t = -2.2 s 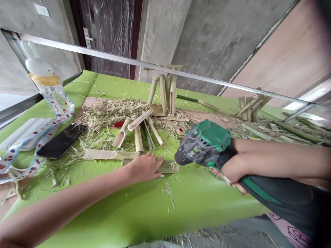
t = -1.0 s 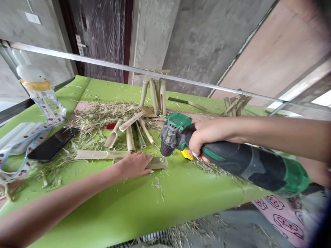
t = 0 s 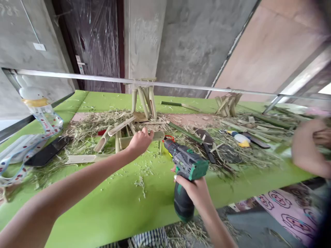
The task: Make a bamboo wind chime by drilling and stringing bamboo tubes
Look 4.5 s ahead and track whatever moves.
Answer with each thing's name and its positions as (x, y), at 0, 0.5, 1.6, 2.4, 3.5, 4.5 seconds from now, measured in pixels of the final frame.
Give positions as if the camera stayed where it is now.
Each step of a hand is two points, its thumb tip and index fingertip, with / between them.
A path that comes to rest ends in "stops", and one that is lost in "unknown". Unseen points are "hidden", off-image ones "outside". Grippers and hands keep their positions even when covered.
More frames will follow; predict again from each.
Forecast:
green and black cordless drill: (185, 172) (204, 170) (194, 155) (196, 156) (197, 159) (178, 151)
thick bamboo tube with slanted end: (141, 139) (156, 119) (166, 194) (156, 190) (148, 183) (148, 183)
slim pale bamboo tube with slanted end: (89, 159) (89, 159) (89, 159) (89, 159) (89, 159) (135, 175)
left hand: (147, 140)/(151, 131) (148, 117)/(142, 111) (147, 130)/(142, 119) (153, 142)/(148, 137) (94, 128)/(93, 125) (142, 175)/(144, 170)
right hand: (175, 177)/(173, 172) (191, 173)/(191, 167) (183, 158)/(183, 148) (189, 158)/(185, 151) (190, 160)/(185, 152) (169, 156)/(168, 151)

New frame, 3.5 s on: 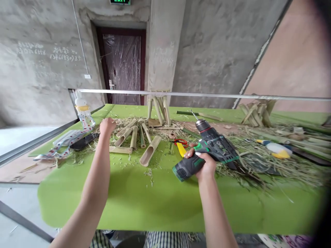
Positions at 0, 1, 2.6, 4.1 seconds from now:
green and black cordless drill: (206, 152) (185, 143) (187, 142) (210, 166)
thick bamboo tube with slanted end: (151, 151) (151, 151) (150, 135) (148, 137)
slim pale bamboo tube with slanted end: (115, 149) (145, 161) (147, 158) (152, 158)
left hand: (117, 125)/(116, 123) (151, 161)/(153, 160) (150, 140)/(154, 141) (158, 159)/(161, 155)
right hand: (198, 152)/(193, 146) (176, 147)/(176, 144) (176, 147)/(177, 142) (197, 167)/(191, 166)

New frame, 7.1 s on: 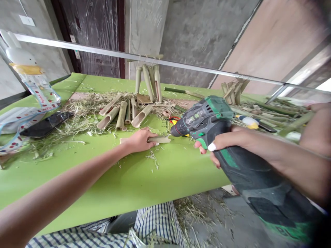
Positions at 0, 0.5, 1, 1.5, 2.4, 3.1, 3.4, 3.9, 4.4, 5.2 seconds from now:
green and black cordless drill: hidden hidden hidden (217, 129) (214, 128) (212, 128) (210, 128) (211, 128) (213, 127) (204, 131)
left hand: (156, 143)/(159, 136) (156, 144)/(159, 137) (156, 143)/(159, 135) (156, 143)/(159, 135) (155, 141)/(155, 140) (155, 141)/(155, 142) (155, 141)/(156, 141) stops

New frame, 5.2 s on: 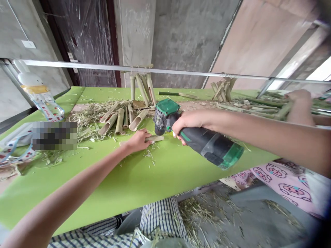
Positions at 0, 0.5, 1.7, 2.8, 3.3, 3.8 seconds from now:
green and black cordless drill: (186, 129) (183, 138) (185, 125) (195, 125) (197, 126) (199, 126)
slim pale bamboo tube with slanted end: (143, 141) (142, 120) (143, 113) (142, 123) (147, 137) (146, 135)
left hand: (152, 143)/(153, 141) (148, 124)/(150, 113) (147, 116)/(148, 105) (150, 120)/(153, 113) (155, 137)/(156, 136) (155, 137)/(155, 137)
right hand: (171, 138)/(178, 137) (174, 146)/(173, 142) (186, 122)/(184, 117) (195, 126)/(190, 124) unknown

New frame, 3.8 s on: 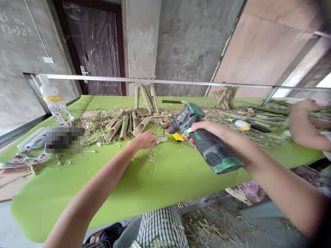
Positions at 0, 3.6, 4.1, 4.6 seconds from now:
green and black cordless drill: (198, 132) (185, 120) (185, 116) (185, 122)
right hand: (195, 123)/(194, 122) (173, 124)/(177, 126) (173, 119)/(177, 124) (174, 124)/(175, 122)

